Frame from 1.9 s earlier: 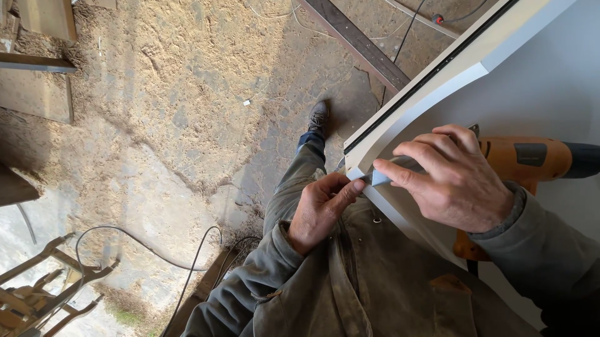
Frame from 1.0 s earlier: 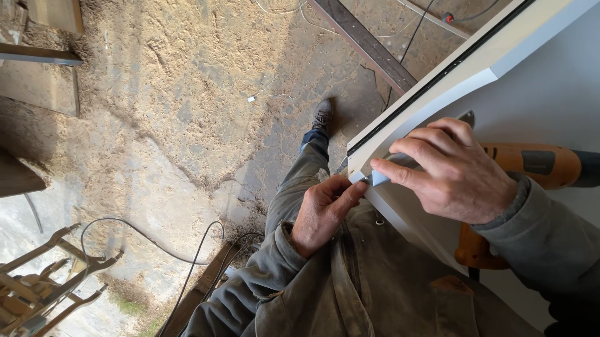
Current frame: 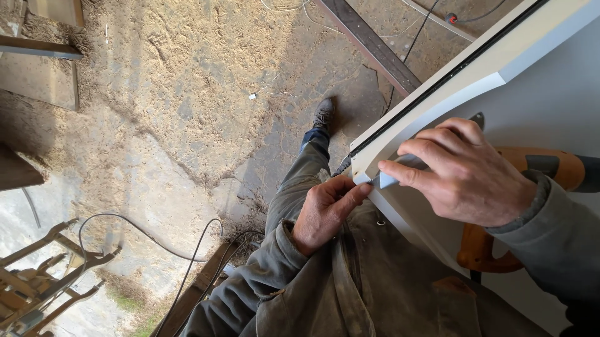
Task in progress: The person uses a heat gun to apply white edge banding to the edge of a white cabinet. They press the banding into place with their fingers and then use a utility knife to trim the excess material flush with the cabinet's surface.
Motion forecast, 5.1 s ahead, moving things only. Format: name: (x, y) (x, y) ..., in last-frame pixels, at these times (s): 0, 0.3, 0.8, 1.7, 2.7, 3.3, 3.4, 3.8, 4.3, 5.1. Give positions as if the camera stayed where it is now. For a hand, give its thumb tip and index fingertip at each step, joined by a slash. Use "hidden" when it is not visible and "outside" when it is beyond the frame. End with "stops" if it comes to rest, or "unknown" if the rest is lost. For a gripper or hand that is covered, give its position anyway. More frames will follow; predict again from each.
grey utility knife: (419, 161) (416, 161) (414, 159) (409, 158) (433, 174) (425, 171) (425, 169) (421, 167) (419, 165) (417, 163)
left hand: (364, 190)/(365, 194) (363, 190)/(365, 192) (364, 191)/(364, 192) (363, 190)/(362, 192) (350, 173)/(356, 168) (365, 192)/(355, 162) (364, 191)/(356, 162) stops
right hand: (405, 176)/(381, 162) (405, 175)/(381, 162) (405, 172)/(381, 160) (399, 170)/(376, 159) (417, 195)/(398, 168) (410, 186)/(383, 172) (409, 185)/(382, 171) (409, 181)/(380, 168) (410, 176)/(377, 164) (408, 175)/(375, 163)

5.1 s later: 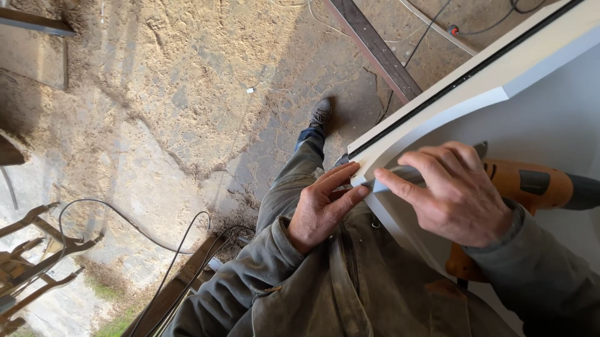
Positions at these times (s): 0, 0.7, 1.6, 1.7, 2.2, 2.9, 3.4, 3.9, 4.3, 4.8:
grey utility knife: (421, 171) (421, 172) (421, 172) (414, 175) (404, 150) (404, 155) (411, 160) (410, 165) (414, 160) (408, 166)
left hand: (361, 193)/(357, 165) (361, 195)/(357, 166) (339, 170)/(345, 166) (333, 171)/(338, 163) (352, 208)/(350, 178) stops
right hand: (410, 182)/(380, 168) (402, 184)/(379, 169) (402, 178)/(402, 155) (391, 179)/(394, 160) (360, 173)/(365, 162) (360, 178)/(359, 171) (364, 179)/(369, 164) (363, 182)/(365, 169) (367, 179)/(370, 163) (364, 187)/(365, 169)

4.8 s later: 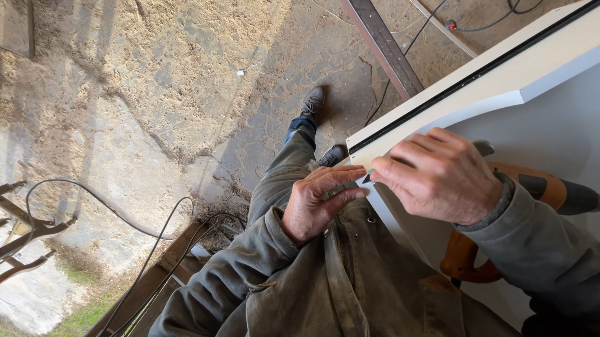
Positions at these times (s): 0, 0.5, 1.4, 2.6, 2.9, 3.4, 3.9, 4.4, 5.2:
grey utility knife: (426, 162) (425, 158) (422, 165) (488, 199) (499, 202) (492, 197) (496, 195) (463, 178) (435, 94)
left hand: (362, 200)/(362, 172) (361, 200)/(360, 171) (362, 201)/(360, 170) (365, 181)/(366, 176) (291, 140)/(279, 124) (357, 162)/(361, 153) (375, 199)/(376, 163) (364, 183)/(373, 163) (324, 171)/(357, 141)
right hand: (378, 181)/(380, 163) (378, 179)/(378, 163) (378, 182)/(379, 165) (467, 187)/(472, 178) (487, 183)/(489, 177) (479, 180)/(480, 177) (481, 185)/(482, 175) (453, 180)/(458, 163) (427, 92)/(444, 88)

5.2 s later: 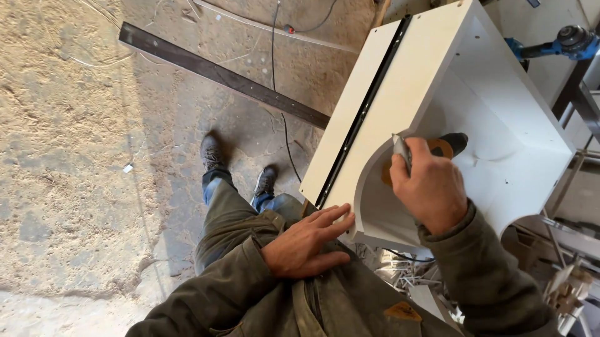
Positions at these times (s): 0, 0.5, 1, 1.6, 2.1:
grey utility knife: (402, 154) (393, 159) (391, 186) (448, 209) hidden
left hand: (343, 262)/(351, 215) (340, 267)/(351, 218) (365, 219)/(364, 188) (370, 183)/(369, 156) (360, 192)/(358, 159)
right hand: (395, 155)/(406, 145) (392, 154)/(400, 150) (389, 181)/(393, 172) (444, 206)/(454, 204) (475, 206)/(471, 209)

